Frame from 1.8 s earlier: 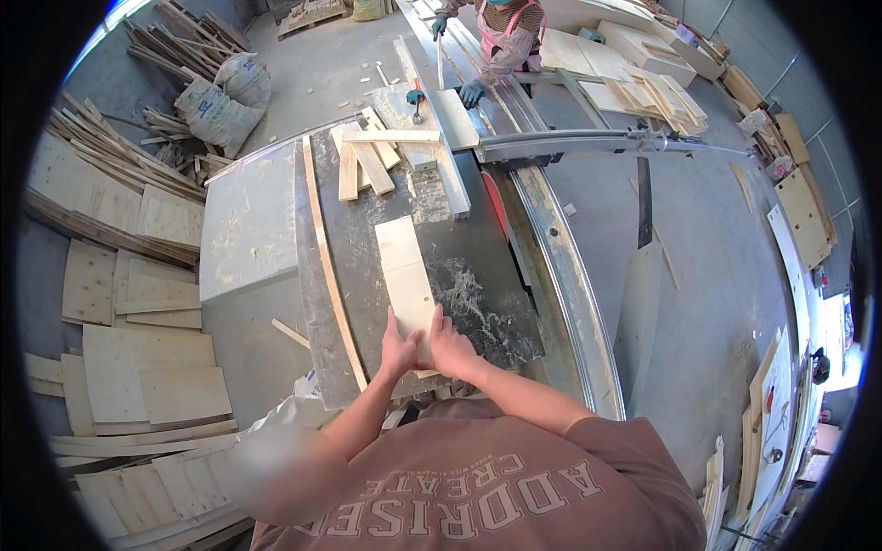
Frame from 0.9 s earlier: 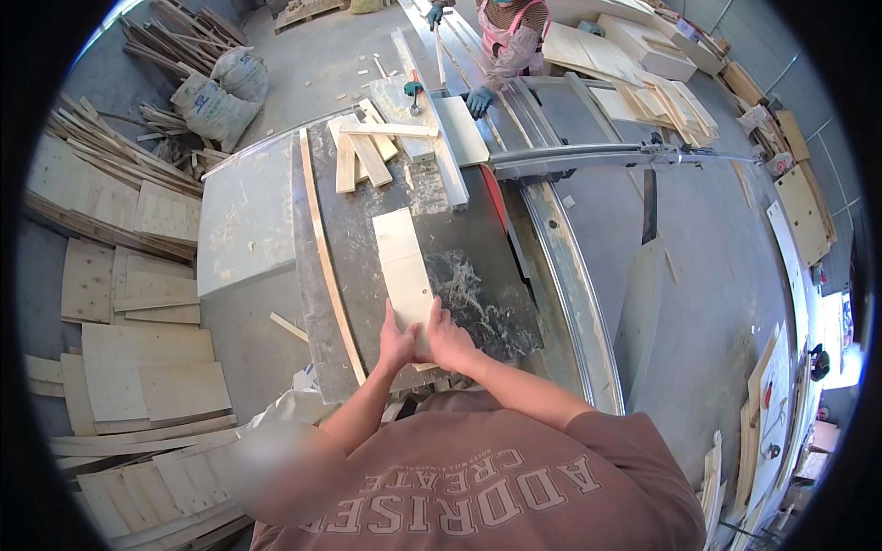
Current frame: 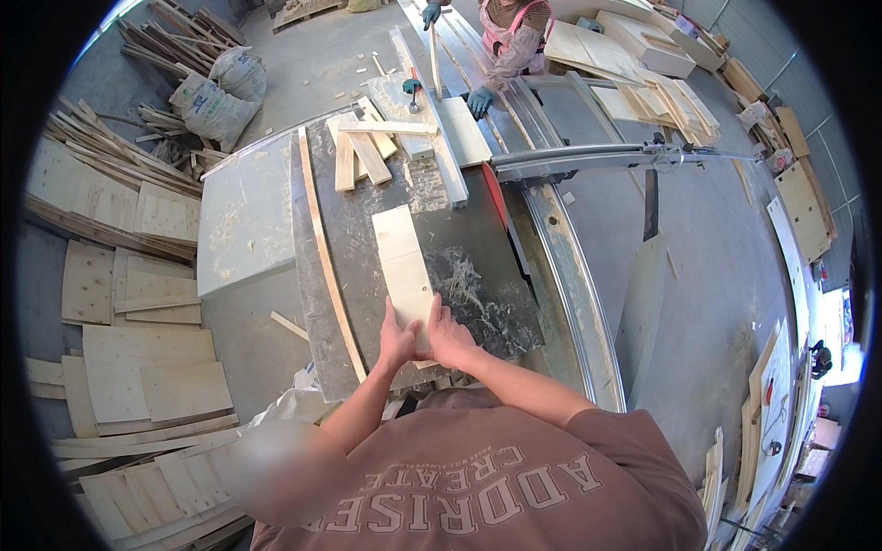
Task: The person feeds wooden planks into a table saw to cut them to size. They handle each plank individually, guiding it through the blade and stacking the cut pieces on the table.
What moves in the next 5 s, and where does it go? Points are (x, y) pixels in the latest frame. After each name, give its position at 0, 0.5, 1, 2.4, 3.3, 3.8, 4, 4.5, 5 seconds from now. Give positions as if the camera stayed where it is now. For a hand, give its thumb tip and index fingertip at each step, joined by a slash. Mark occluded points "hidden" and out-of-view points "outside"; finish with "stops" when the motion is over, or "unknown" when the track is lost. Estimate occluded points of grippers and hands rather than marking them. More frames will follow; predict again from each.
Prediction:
left hand: (416, 322)/(388, 294) (415, 322)/(389, 295) (417, 319)/(387, 293) (416, 315)/(389, 289) (416, 312)/(390, 287) (417, 310)/(391, 284) stops

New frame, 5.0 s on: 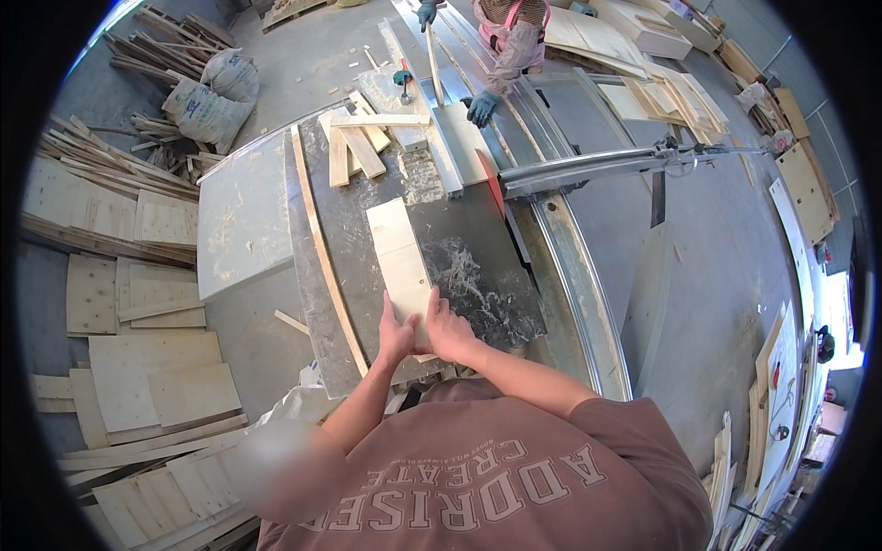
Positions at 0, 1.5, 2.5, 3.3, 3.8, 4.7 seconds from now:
pale wooden plank: (464, 142) (464, 142) (464, 142) (464, 142) (464, 142) (495, 210)
left hand: (413, 316)/(388, 289) (438, 276)/(416, 244) (432, 275)/(413, 245) stops
right hand: (419, 347)/(440, 290) (494, 272)/(514, 253) (492, 275)/(517, 253) (487, 279)/(511, 259) (488, 278)/(512, 258) (489, 272)/(520, 256)

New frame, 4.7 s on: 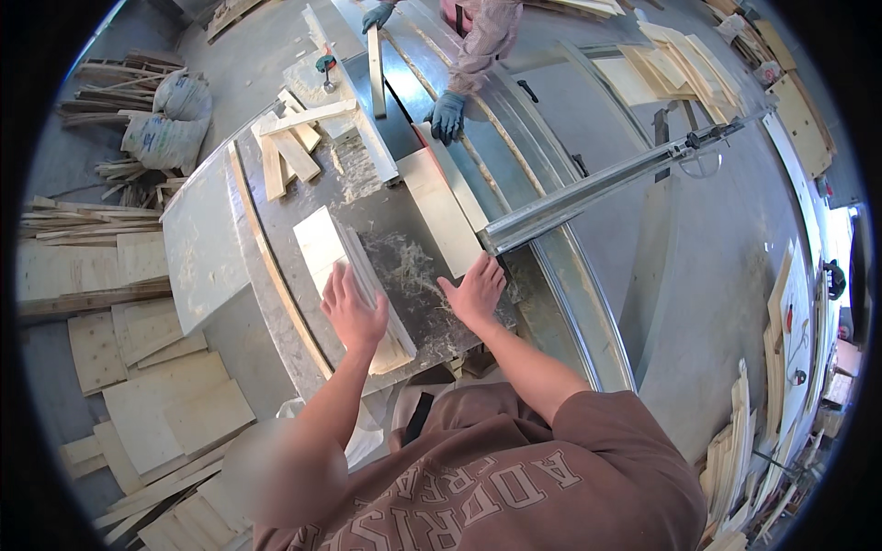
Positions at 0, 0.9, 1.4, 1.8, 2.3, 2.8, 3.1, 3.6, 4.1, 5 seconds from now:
stack of pale wooden planks: (353, 288) (353, 288) (353, 288) (353, 288) (353, 288) (388, 344) (391, 355) (382, 360) (384, 400) (384, 400)
pale wooden plank: (440, 211) (437, 276) (283, 375) (289, 401) (306, 432) (334, 429) (348, 433) (366, 416) (375, 442) (375, 442)
long thin wooden strip: (266, 260) (266, 260) (266, 260) (267, 268) (227, 281) (242, 318) stops
left hand: (376, 294)/(349, 267) (383, 298)/(352, 271) (328, 351)/(308, 348) (336, 373)/(326, 375) (293, 360)/(280, 362) (414, 399)/(392, 370) (418, 400)/(397, 374) (412, 388)/(397, 367) (403, 390)/(361, 371) (403, 397)/(356, 381)
right hand: (449, 278)/(483, 256) (478, 316)/(508, 288) (388, 368)/(418, 326) (377, 383)/(409, 354) (379, 407)/(411, 366) (404, 410)/(417, 376) (408, 417)/(421, 378) (407, 410)/(426, 366) (410, 421)/(415, 391) (453, 430)/(458, 428)

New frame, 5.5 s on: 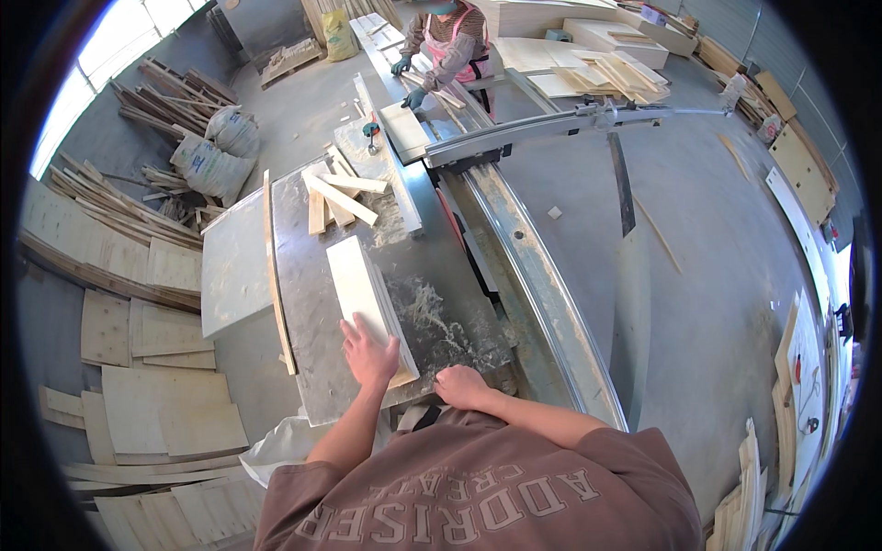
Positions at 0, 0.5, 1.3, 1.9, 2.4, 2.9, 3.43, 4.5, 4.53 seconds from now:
right hand: (434, 386)/(446, 388) (436, 385)/(447, 387) (436, 386)/(446, 386) (436, 387)/(446, 388) (437, 387)/(447, 388) (435, 387)/(448, 387) (435, 385)/(447, 385) (434, 376)/(440, 368) (434, 376)/(440, 368)

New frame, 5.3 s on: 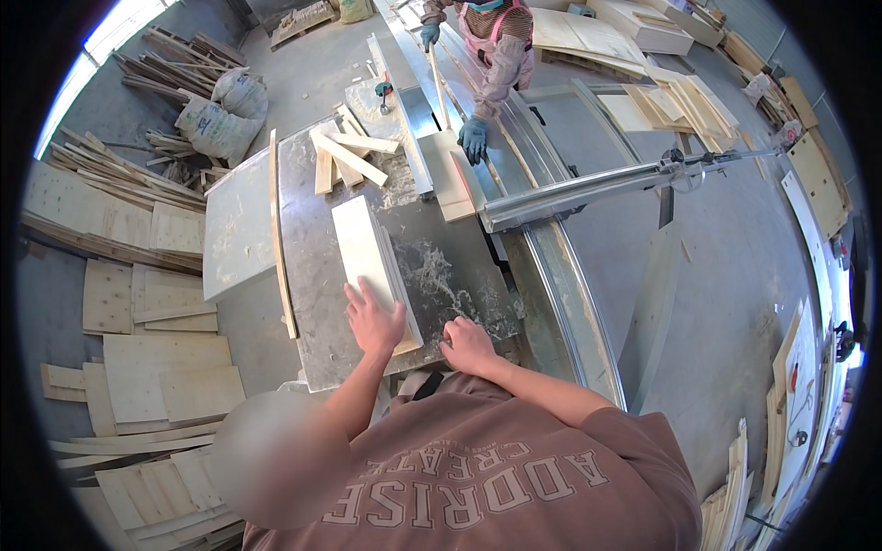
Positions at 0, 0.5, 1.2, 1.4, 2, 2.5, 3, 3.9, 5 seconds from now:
stack of pale wooden planks: (380, 274) (380, 274) (380, 274) (380, 274) (380, 274) (380, 274) (380, 274) (380, 274) (402, 314)
pale wooden plank: (451, 175) (451, 175) (451, 175) (451, 175) (448, 185) (449, 181) (452, 189) (421, 254) (379, 314)
left hand: (396, 305)/(357, 279) (396, 305)/(358, 279) (398, 307)/(358, 280) (398, 307)/(358, 280) (400, 306)/(361, 280) (401, 308)/(361, 280) (401, 309)/(362, 280) (400, 306)/(365, 286) (382, 332)/(403, 324)
right hand: (443, 345)/(450, 338) (445, 345)/(452, 339) (457, 313)/(469, 299) (459, 299)/(473, 284) (458, 264)/(480, 247) (461, 251)/(487, 232) (468, 259)/(484, 251) (450, 321)/(471, 301) (421, 308)/(409, 320)

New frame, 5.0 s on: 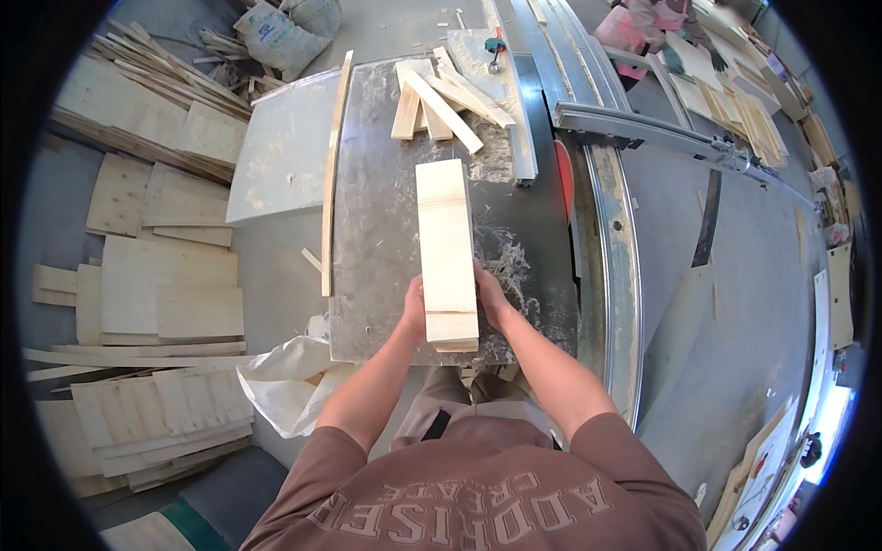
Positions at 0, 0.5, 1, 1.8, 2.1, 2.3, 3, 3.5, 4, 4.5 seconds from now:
stack of pale wooden planks: (449, 262) (414, 255) (369, 248) stops
pale wooden plank: (446, 249) (406, 243) (355, 236) (339, 230) stops
left hand: (426, 275)/(449, 272) (405, 277)/(425, 273) (345, 266)/(359, 263) (372, 266)/(342, 226) (454, 336)/(441, 304) (455, 361)/(444, 329) (433, 361)/(413, 331) stops
right hand: (475, 259)/(455, 270) (441, 257)/(425, 269) (386, 251)/(397, 268) (498, 321)/(512, 332) (526, 344)/(536, 323) (538, 356)/(554, 331) (541, 363)/(568, 331) stops

